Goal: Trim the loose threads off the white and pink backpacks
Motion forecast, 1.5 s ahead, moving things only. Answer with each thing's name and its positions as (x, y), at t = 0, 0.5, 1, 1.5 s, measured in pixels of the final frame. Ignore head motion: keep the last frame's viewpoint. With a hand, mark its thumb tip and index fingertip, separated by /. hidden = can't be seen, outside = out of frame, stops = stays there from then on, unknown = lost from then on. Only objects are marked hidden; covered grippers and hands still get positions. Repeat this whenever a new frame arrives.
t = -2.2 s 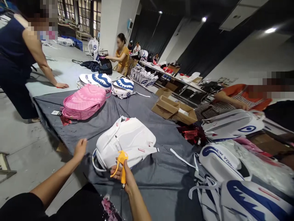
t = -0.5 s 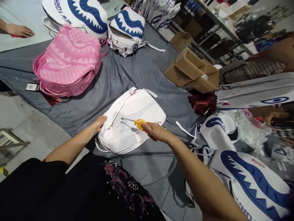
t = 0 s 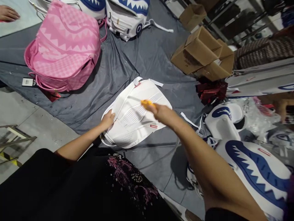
orange air blow gun: (148, 106) (184, 132) (190, 153) (162, 168)
white backpack with blue shark mouth: (136, 113) (136, 113) (140, 119) (147, 125)
left hand: (116, 115)/(116, 112) (135, 146)/(140, 133) (137, 135)/(137, 135) (127, 133)/(126, 129)
right hand: (146, 108)/(148, 113) (179, 132)/(181, 139) (192, 156)/(189, 163) (164, 172)/(160, 172)

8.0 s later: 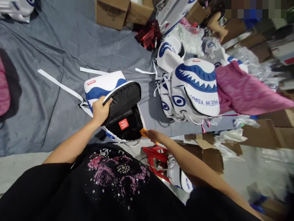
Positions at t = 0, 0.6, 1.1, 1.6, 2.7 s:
orange air blow gun: (144, 133) (143, 136) (130, 122) (123, 121) (132, 118)
white backpack with blue shark mouth: (113, 103) (127, 106) (132, 107) (132, 104) (135, 99)
left hand: (112, 99)/(108, 105) (124, 105)/(117, 110) (135, 113)/(129, 116) (135, 114)/(132, 115) (146, 117)/(139, 115)
right hand: (144, 131)/(150, 140) (142, 138)/(144, 142) (129, 124)/(131, 122) (125, 119)/(125, 118) (122, 115)/(121, 117)

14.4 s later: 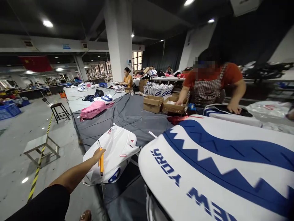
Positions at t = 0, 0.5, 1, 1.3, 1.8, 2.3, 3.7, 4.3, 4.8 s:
orange air blow gun: hidden (95, 147) (102, 130) (109, 130) (100, 129) (108, 125) (112, 144) (89, 153) (94, 154)
white backpack with blue shark mouth: (113, 153) (104, 147) (103, 133) (105, 132) (108, 131) (108, 130) (112, 134) stops

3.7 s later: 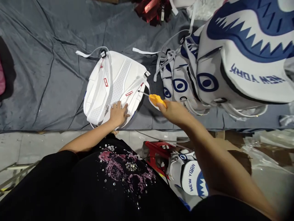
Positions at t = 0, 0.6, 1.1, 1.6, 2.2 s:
orange air blow gun: (156, 101) (124, 132) (126, 128) (126, 130) (126, 133)
left hand: (129, 114)/(128, 105) (92, 97)/(98, 101) (90, 94)/(103, 99) (89, 92)/(105, 98) (93, 90)/(106, 97)
right hand: (158, 103)/(163, 106) (123, 135)/(125, 137) (123, 134)/(127, 135) unknown

